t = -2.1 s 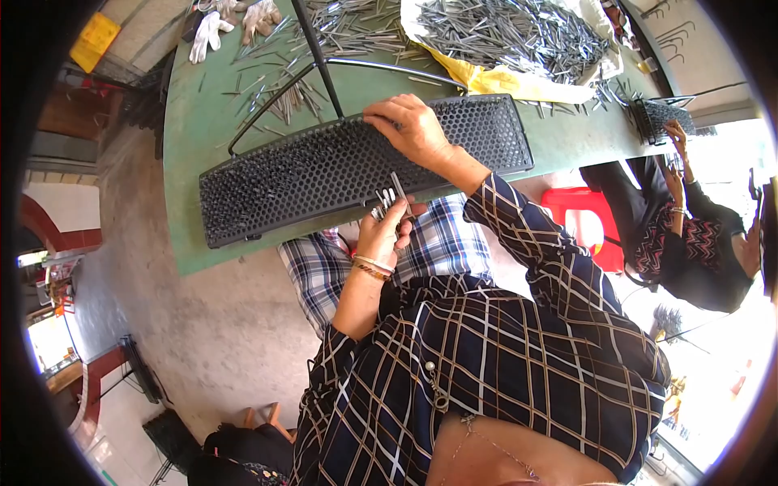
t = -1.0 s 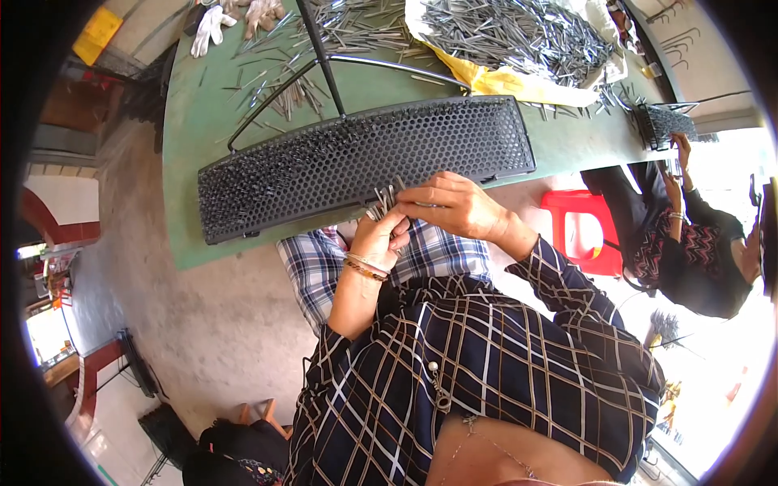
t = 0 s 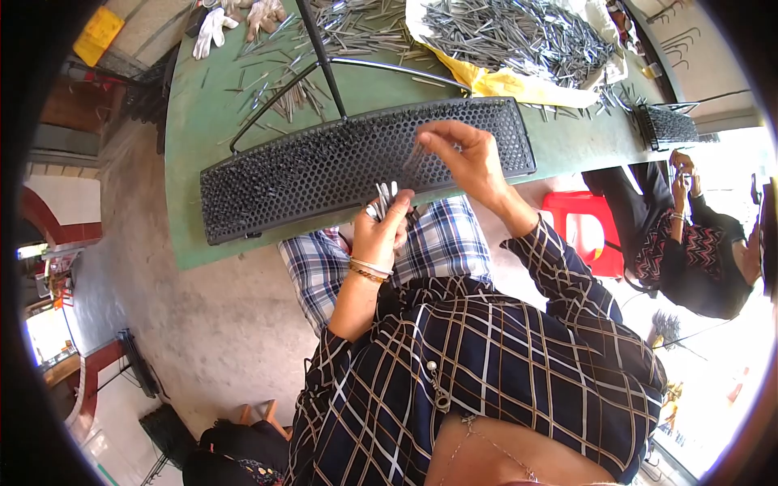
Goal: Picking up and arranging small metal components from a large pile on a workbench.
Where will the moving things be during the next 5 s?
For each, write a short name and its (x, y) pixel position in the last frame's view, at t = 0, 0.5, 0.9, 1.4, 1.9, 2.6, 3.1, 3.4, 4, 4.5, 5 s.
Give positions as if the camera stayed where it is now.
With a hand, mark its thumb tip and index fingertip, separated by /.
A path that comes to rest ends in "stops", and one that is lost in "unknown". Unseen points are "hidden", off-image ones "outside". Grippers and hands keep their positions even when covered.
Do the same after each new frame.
bunch of thin metal strips: (384, 202) (400, 214) (403, 213) (399, 208) (402, 205) (402, 211) (407, 215) (408, 217) (406, 213) (405, 232) (401, 219)
left hand: (405, 201)/(411, 199) (407, 207)/(422, 205) (410, 205)/(425, 201) (411, 200)/(424, 195) (416, 199)/(432, 196) (416, 205)/(430, 201) (419, 208)/(434, 206) (422, 209)/(437, 207) (422, 205)/(435, 202) (403, 199)/(421, 198) (423, 208)/(434, 204)
right hand: (423, 141)/(420, 133) (388, 120)/(387, 112) (386, 130)/(384, 120) (406, 176)/(407, 171) (415, 185)/(414, 185) (411, 106)/(413, 96) (402, 118)/(404, 107) (401, 126)/(398, 113) (413, 200)/(414, 204) (429, 235)/(420, 210) (429, 196)/(423, 194)

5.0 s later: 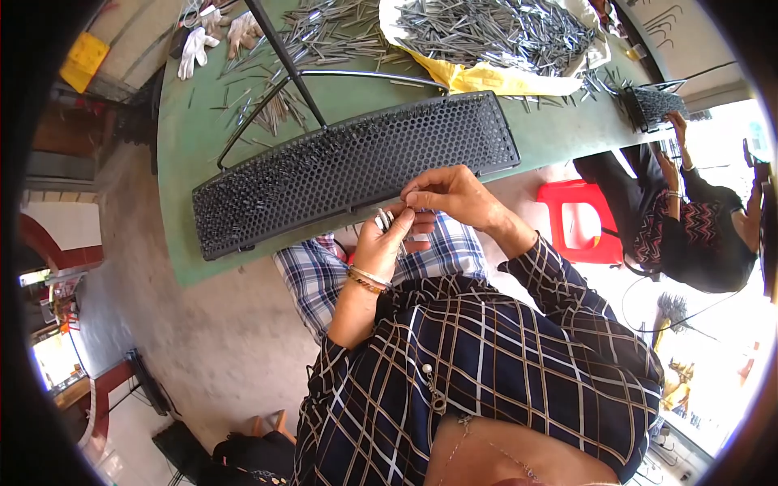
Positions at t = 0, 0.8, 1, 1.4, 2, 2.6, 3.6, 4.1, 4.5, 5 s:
bunch of thin metal strips: (387, 222) (403, 236) (404, 239) (403, 236) (403, 228) (437, 232) (394, 247) (394, 252) (389, 249) (390, 242)
left hand: (408, 209)/(419, 205) (411, 223)/(422, 213) (412, 225)/(425, 214) (412, 225)/(425, 219) (407, 204)/(420, 204) (450, 219)/(451, 201) (411, 237)/(419, 227) (412, 246)/(420, 240) (409, 245)/(415, 236) (413, 237)/(419, 233)
right hand: (412, 197)/(407, 196) (400, 117)/(397, 107) (399, 122)/(397, 112) (419, 117)/(417, 102) (511, 172)/(506, 166) (448, 174)/(406, 184) (408, 239)/(401, 226) (415, 235)/(409, 228) (411, 235)/(405, 225) (459, 213)/(459, 196)

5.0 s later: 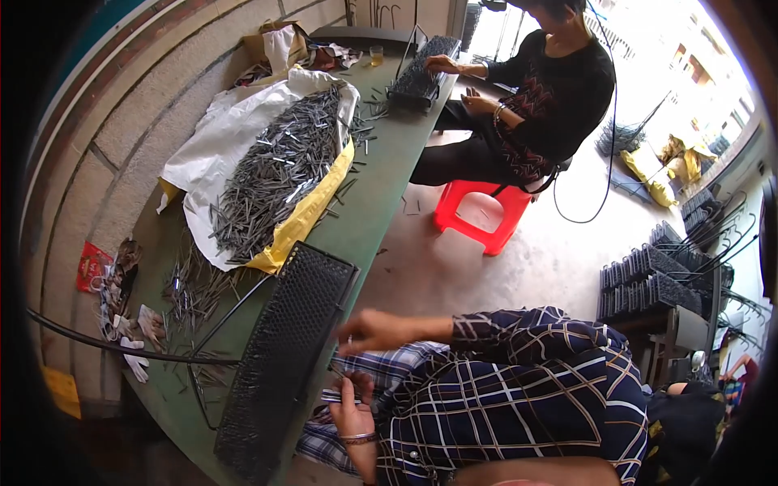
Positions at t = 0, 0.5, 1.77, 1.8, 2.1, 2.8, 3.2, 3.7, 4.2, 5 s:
bunch of thin metal strips: (336, 396) (337, 388) (331, 372) (328, 374) (314, 362) (311, 370) (311, 375) (319, 375) (323, 375) (316, 375)
left hand: (345, 380)/(348, 374) (342, 378)/(346, 372) (338, 367)/(340, 358) (335, 364)/(338, 354) (324, 350)/(327, 339) (316, 354)/(322, 345) (311, 358)/(319, 347) (322, 359)/(330, 350) (327, 361)/(335, 352) (320, 361)/(327, 351)
right hand: (344, 346)/(339, 333) (377, 237)/(369, 223) (338, 233)/(338, 224) (329, 239)/(329, 231) (312, 336)/(312, 332) (312, 345)/(313, 343) (309, 344)/(309, 341) (267, 307)/(261, 301) (269, 314)/(263, 308) (274, 319)/(263, 315)

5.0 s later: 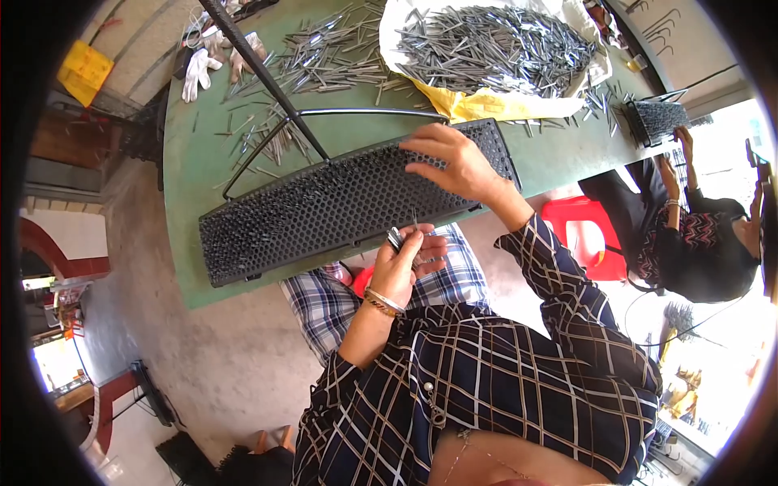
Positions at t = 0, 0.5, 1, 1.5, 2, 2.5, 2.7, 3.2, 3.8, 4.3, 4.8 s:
bunch of thin metal strips: (399, 239) (402, 238) (410, 241) (412, 238) (413, 241) hidden hidden hidden hidden (425, 232) (409, 230)
thin metal strip: hidden hidden (424, 219) (419, 219) (311, 217) (184, 220) hidden hidden hidden hidden hidden
left hand: (418, 232)/(431, 229) (421, 235)/(432, 231) (425, 233)/(437, 232) (426, 233)/(437, 231) (432, 242)/(440, 235) (425, 248)/(430, 239) (428, 249)/(435, 235) (394, 331)/(408, 322) (425, 254)/(434, 243) (442, 233)/(455, 230) (425, 235)/(434, 233)
right hand: (421, 156)/(413, 142) (420, 157)/(417, 148) (422, 150)/(423, 142) (424, 154)/(426, 145) (389, 191)/(385, 183) (199, 237)/(197, 227) (176, 253)/(175, 242) (148, 254)/(141, 247) (324, 202)/(319, 185) (449, 133)/(446, 121) (428, 146)/(425, 134)

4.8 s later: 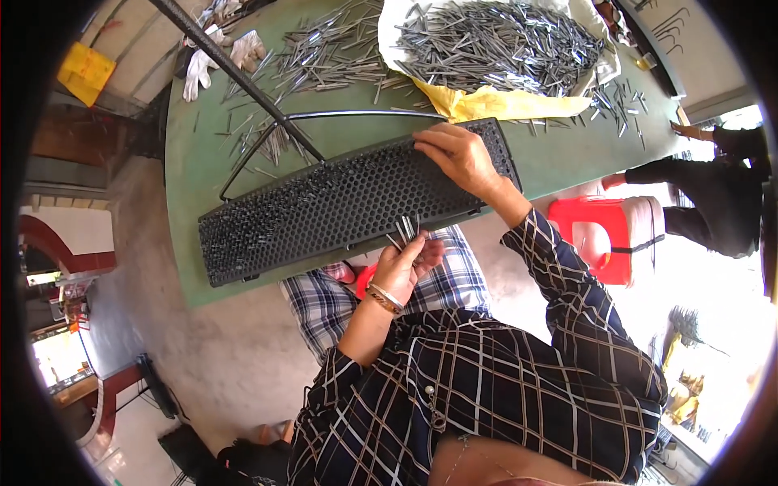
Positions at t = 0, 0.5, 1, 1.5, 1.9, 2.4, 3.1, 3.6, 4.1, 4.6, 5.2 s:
bunch of thin metal strips: (405, 233) (405, 226) (411, 229) (409, 231) (417, 229) (420, 225) (422, 227) (420, 226) (422, 233) (422, 232) (412, 235)
thin metal strip: hidden hidden hidden hidden hidden (431, 214) (431, 214) (448, 199) hidden hidden hidden
left hand: (421, 238)/(431, 236) (418, 230)/(433, 226) (426, 229)/(440, 228) (426, 233)/(442, 230) (434, 230)/(449, 228) (430, 228)/(445, 229) (433, 233)/(444, 227) (437, 226)/(449, 223) (431, 231)/(446, 228) (431, 231)/(448, 227) (416, 221)/(437, 217)
right hand: (424, 148)/(421, 135) (422, 208)/(421, 200) (431, 139)/(429, 129) (419, 204)/(420, 193) (433, 208)/(433, 204) (454, 126)/(454, 118) (444, 141)/(443, 126) (448, 177)/(445, 173) (455, 126)/(456, 117) (446, 139)/(444, 125) (448, 216)/(437, 199)

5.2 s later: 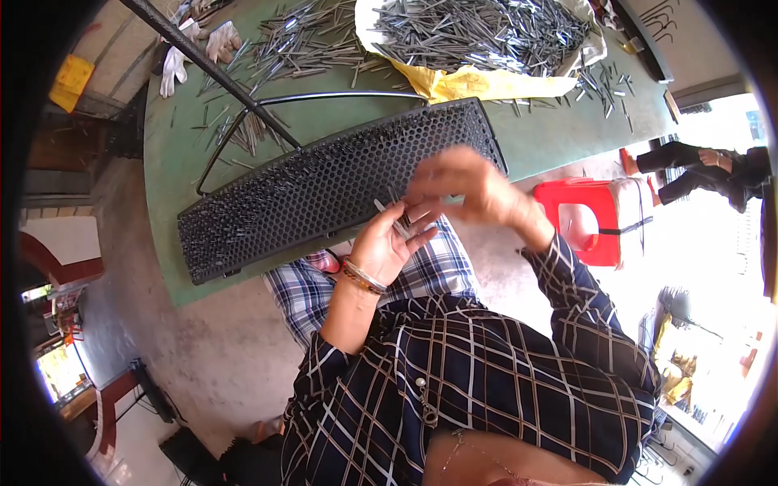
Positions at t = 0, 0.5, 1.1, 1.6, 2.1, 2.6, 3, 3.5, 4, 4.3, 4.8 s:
bunch of thin metal strips: (395, 220) (402, 221) (412, 232) (414, 231) (400, 222) (410, 199) hidden hidden hidden hidden hidden
left hand: (399, 205)/(421, 200) (402, 203)/(429, 199) (418, 217)/(445, 212) (421, 217)/(447, 215) (403, 202)/(432, 197) (413, 182)/(447, 188) (426, 209)/(442, 216) (420, 212)/(434, 204) (422, 204)/(431, 195) (423, 215)/(433, 207) (419, 209)/(428, 202)
right hand: (432, 199)/(420, 181) (440, 233)/(420, 220) (456, 108)/(455, 99) (448, 119)/(447, 109) (444, 200)/(431, 182) (450, 190)/(443, 180) (476, 105)/(476, 95) (456, 119)/(456, 106) (474, 121)/(471, 111) (469, 110)/(468, 100) (485, 90)/(485, 82)

